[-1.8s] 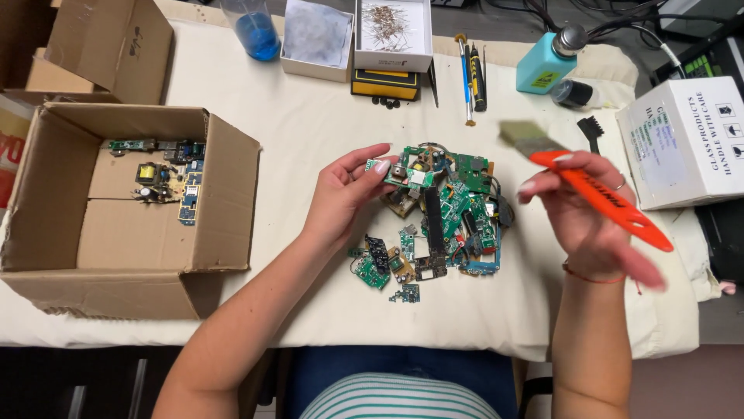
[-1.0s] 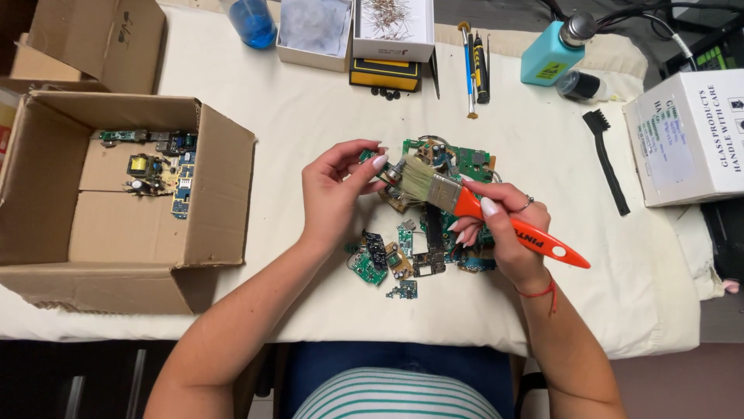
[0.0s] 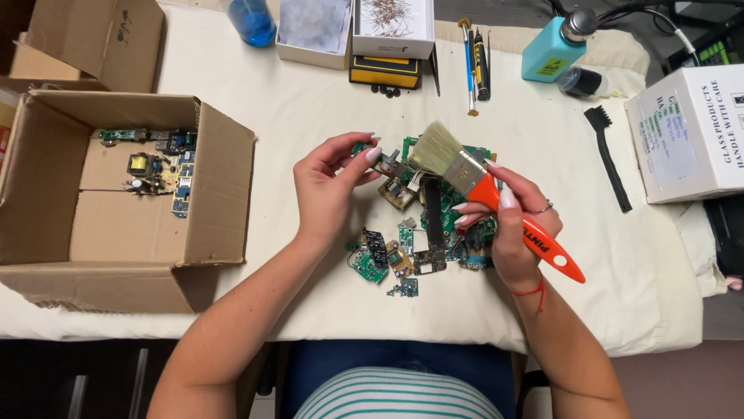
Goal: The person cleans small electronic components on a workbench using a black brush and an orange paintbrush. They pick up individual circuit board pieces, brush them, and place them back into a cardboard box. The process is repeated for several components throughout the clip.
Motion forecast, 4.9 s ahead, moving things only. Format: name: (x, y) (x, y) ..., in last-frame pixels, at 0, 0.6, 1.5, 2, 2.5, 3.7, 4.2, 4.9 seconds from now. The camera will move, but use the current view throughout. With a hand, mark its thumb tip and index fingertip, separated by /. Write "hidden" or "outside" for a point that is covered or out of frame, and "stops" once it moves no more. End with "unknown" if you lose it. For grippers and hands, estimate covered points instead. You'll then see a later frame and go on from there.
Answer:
orange-handled paintbrush: (491, 196) (476, 204) (454, 214) (472, 200) (489, 190) (480, 192) (512, 176) (514, 173)
narrow green circuit board with metal knob: (381, 162) (376, 154) (375, 155) (379, 156) (374, 146) (399, 139) (384, 149) (374, 163)
left hand: (378, 150)/(370, 134) (372, 144)/(363, 129) (374, 147)/(365, 133) (373, 145)/(365, 131) (362, 140)/(352, 131) (383, 159)/(381, 143) (380, 159)/(376, 136) (363, 138)/(376, 139)
right hand: (505, 197)/(487, 168) (486, 202)/(467, 181) (459, 213)/(444, 195) (485, 205)/(470, 179) (509, 198)/(499, 169) (495, 194)/(484, 174) (531, 181)/(524, 158) (530, 176)/(525, 152)

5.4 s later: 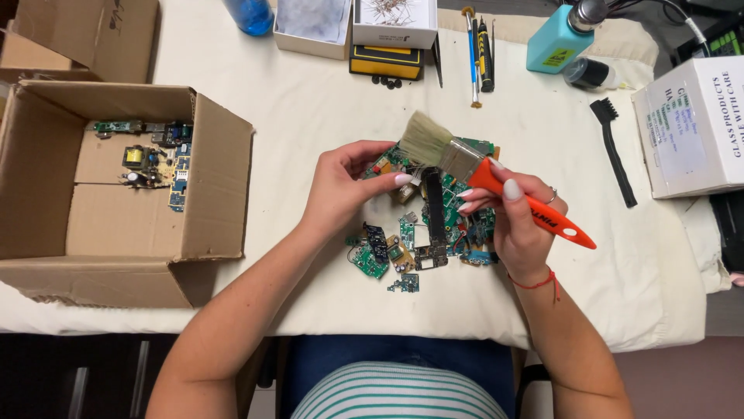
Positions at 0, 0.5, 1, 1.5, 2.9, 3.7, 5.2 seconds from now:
orange-handled paintbrush: (491, 178) (469, 200) (499, 185) (504, 182) (479, 187) (471, 202) (494, 169)
narrow green circuit board with metal knob: (389, 163) (374, 149) (374, 151) (376, 152) (386, 162) (391, 159) (385, 162)
left hand: (416, 180)/(401, 142) (399, 169)/(384, 131) (399, 169)/(387, 130) (402, 167)/(393, 131) (378, 161)/(385, 152) (377, 160)/(387, 160) (384, 160)/(385, 155)
right hand: (513, 187)/(493, 164) (469, 204)/(456, 190) (509, 188)/(492, 171) (516, 180)/(499, 169) (495, 190)/(473, 166) (492, 202)/(460, 180) (513, 171)/(490, 147)

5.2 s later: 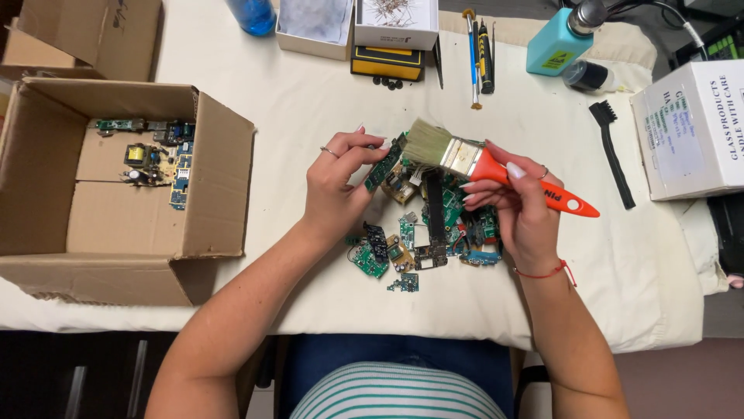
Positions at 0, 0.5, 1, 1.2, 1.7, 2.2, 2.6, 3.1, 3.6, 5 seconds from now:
orange-handled paintbrush: (494, 170) (460, 213) (500, 163) (479, 177) (464, 197) (465, 191) (474, 194) (495, 180) (492, 176) (496, 191)
narrow green circuit board with metal knob: (386, 162) (384, 159) (389, 163) (382, 166) (384, 159) (375, 170) (385, 163) (396, 174) (389, 168) (378, 134)
left hand: (385, 160)/(386, 155) (377, 157)/(383, 155) (381, 162)/(384, 161) (377, 160)/(382, 160) (382, 159)/(384, 160) (382, 161)/(383, 158) (380, 158)/(385, 159) (395, 167)/(395, 175) (387, 163)/(388, 160) (387, 150)/(373, 135)
right hand: (513, 171)/(490, 148) (482, 214)/(448, 193) (517, 166)/(497, 141) (499, 180)/(477, 157) (485, 198)/(457, 174) (486, 189)/(461, 176) (487, 188)/(464, 182) (515, 174)/(492, 167) (512, 177)/(492, 166) (519, 187)/(495, 184)

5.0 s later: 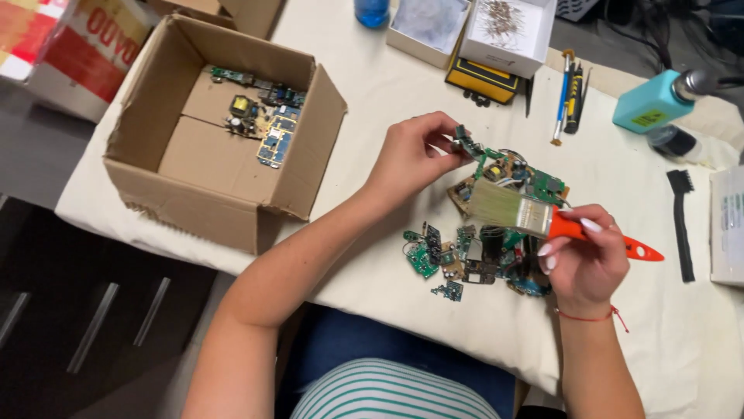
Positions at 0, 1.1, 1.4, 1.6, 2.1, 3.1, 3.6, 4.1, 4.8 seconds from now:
orange-handled paintbrush: (563, 226) (584, 205) (582, 207) (584, 209) (586, 207) hidden hidden (616, 193) (640, 208)
narrow green circuit board with metal knob: (467, 143) (191, 71) hidden hidden hidden hidden hidden (204, 100) (204, 100)
left hand: (471, 160)/(463, 142) (172, 95)/(169, 87) (170, 91)/(184, 86) (179, 91)/(197, 92) (185, 88)/(198, 93) (197, 92)/(208, 111) (195, 93)/(203, 111) (350, 172)/(345, 159) (468, 187)/(468, 183)
right hand: (587, 228)/(564, 219) (604, 208)/(589, 195) (603, 210)/(586, 199) (603, 211)/(589, 201) (609, 215)/(594, 201) unknown

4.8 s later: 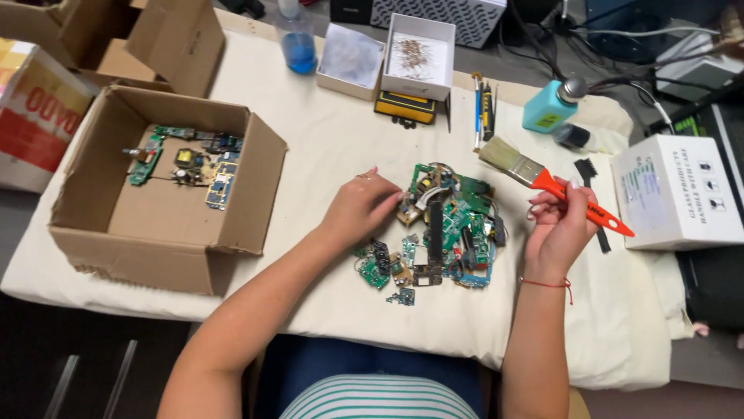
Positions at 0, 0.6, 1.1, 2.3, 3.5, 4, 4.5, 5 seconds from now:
orange-handled paintbrush: (549, 184) (555, 198) (538, 207) stops
small black brush: (589, 186) (589, 186) (589, 186) (580, 171) (442, 199) (445, 199) (448, 194) (451, 196)
small black circuit board: (380, 256) (380, 256) (377, 253) (396, 195) (395, 194) (395, 193) (394, 187) (392, 186)
left hand: (402, 198)/(402, 194) (388, 202)/(390, 197) (381, 279)/(390, 238) (387, 212)/(394, 169) (395, 206)/(396, 183) stops
right hand: (574, 185)/(569, 190) (572, 222)/(569, 207) (565, 258)/(564, 245) (579, 178)/(582, 177) (411, 193)/(434, 204) (413, 192)/(436, 202) (419, 188)/(442, 200) (422, 188)/(447, 201)

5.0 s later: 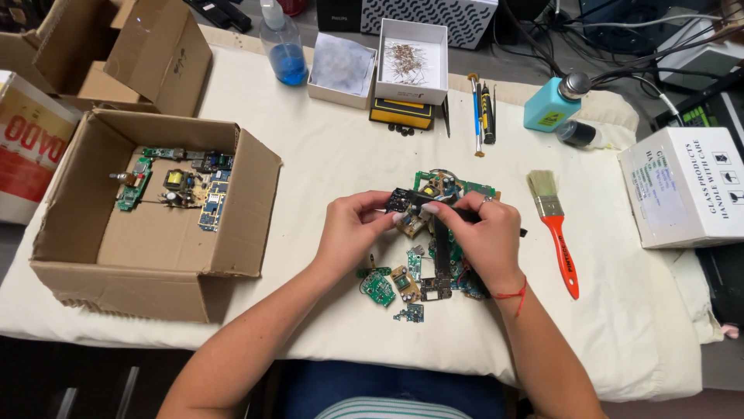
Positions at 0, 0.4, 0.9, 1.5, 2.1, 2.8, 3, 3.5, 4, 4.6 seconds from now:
small black brush: (462, 214) (474, 213) (476, 212) (468, 218) (473, 220) (467, 232) (459, 240) (482, 231) (491, 224) (465, 233)
small black circuit board: (400, 201) (394, 195) (398, 196) (405, 203) (409, 205) (414, 215) (413, 213) stops
left hand: (401, 218)/(401, 194) (396, 214)/(394, 190) (396, 216)/(394, 192) (405, 225)/(403, 195) (412, 232)/(410, 193) (412, 248)/(417, 190) (412, 247)/(417, 190) (410, 246)/(414, 191) (410, 244)/(414, 188) (409, 238)/(417, 188)
right hand: (431, 205)/(457, 218) (443, 201)/(465, 217) (444, 198)/(466, 215) (431, 208)/(454, 222) (439, 203)/(456, 223) (433, 217)/(452, 234) (423, 233)/(443, 245) (445, 223)/(466, 241) (456, 212)/(483, 228) (431, 223)/(456, 237)

